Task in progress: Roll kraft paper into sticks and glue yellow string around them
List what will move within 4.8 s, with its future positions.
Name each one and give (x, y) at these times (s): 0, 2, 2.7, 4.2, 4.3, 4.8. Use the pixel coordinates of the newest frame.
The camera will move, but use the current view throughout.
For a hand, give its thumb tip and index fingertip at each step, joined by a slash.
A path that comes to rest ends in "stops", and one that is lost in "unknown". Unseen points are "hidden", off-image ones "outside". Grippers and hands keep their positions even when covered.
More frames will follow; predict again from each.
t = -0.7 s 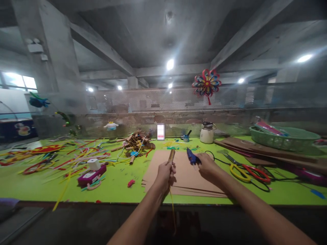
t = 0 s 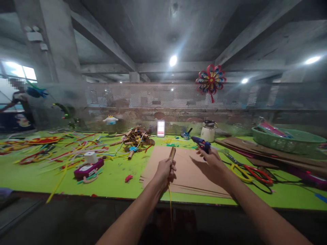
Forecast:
left hand: (173, 158)/(174, 164) (173, 161)/(173, 169) (173, 159)/(172, 168) (172, 166)/(170, 168) stops

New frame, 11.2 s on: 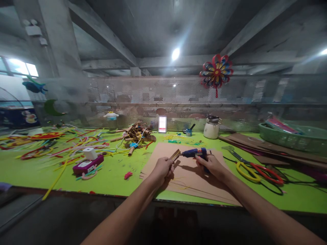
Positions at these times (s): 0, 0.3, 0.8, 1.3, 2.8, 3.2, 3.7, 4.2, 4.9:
right hand: (196, 157)/(201, 167) (199, 155)/(199, 164) (197, 156)/(197, 165) (194, 158)/(195, 167) (197, 156)/(195, 164) (195, 158)/(194, 167) (197, 156)/(195, 163) (194, 160)/(193, 167) (193, 161)/(193, 168)

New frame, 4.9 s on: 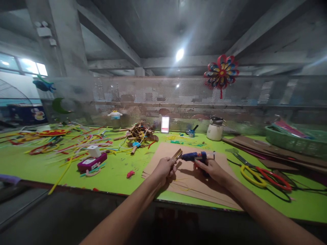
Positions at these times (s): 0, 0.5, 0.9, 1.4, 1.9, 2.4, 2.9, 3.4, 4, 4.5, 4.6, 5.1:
blue hot glue gun: (197, 157) (197, 157) (197, 157) (198, 156) (198, 156) (198, 156) (205, 152) (199, 153) stops
kraft paper roll with yellow string: (175, 159) (175, 159) (174, 159) (175, 159) (174, 159) (175, 159) (174, 157) (173, 157) (183, 168) (186, 173) (187, 174) (188, 175)
left hand: (177, 160)/(175, 165) (179, 158)/(176, 165) (177, 159)/(175, 165) (177, 159)/(175, 165) (179, 158)/(176, 166) (180, 158)/(176, 166) (174, 160)/(172, 167) (176, 160)/(174, 167) (180, 172)/(180, 177) (183, 176)/(181, 180) (184, 175)/(186, 179) (183, 176)/(189, 173)
right hand: (196, 162)/(196, 170) (196, 162)/(196, 170) (196, 162)/(197, 170) (197, 161)/(199, 169) (196, 161)/(198, 169) (196, 162)/(198, 169) (205, 154)/(202, 161) (205, 149)/(209, 157) (196, 172)/(187, 166) (197, 173)/(192, 172) (198, 175)/(193, 175) (201, 179)/(196, 177)

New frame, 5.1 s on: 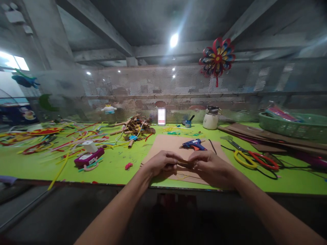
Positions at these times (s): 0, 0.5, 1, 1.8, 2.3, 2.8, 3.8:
kraft paper roll with yellow string: (183, 163) (184, 163) (183, 160) (178, 163) (176, 164) (178, 163) (177, 166)
left hand: (178, 164)/(184, 161) (178, 163)/(184, 162) (177, 159)/(183, 159) (180, 154)/(186, 162) (185, 162)/(186, 167) (186, 162)/(187, 168) (184, 164)/(186, 169)
right hand: (195, 165)/(190, 164) (194, 165)/(191, 165) (190, 157)/(188, 153) (189, 160)/(184, 155) (187, 157)/(181, 153) (187, 155)/(183, 152) (188, 159)/(184, 153)

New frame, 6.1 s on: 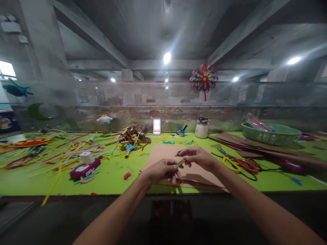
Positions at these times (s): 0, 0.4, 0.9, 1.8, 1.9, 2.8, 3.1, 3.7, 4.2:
kraft paper roll with yellow string: (177, 165) (171, 156) (159, 147) (164, 149) (164, 151) (165, 153) (168, 157) (170, 163) (170, 164)
left hand: (180, 168)/(183, 171) (172, 156)/(177, 155) (159, 146)/(162, 143) (166, 151)/(166, 148) (165, 151)/(165, 148) (165, 151)/(164, 149) (168, 156)/(168, 153) (171, 162)/(174, 160) (170, 161)/(172, 160)
right hand: (185, 160)/(180, 157) (184, 145)/(178, 154) (168, 158)/(167, 161) (166, 160)/(167, 159) (165, 163)/(168, 162) (204, 178)/(199, 188) (213, 198)/(208, 205) (173, 176)/(175, 181) (181, 175)/(182, 177)

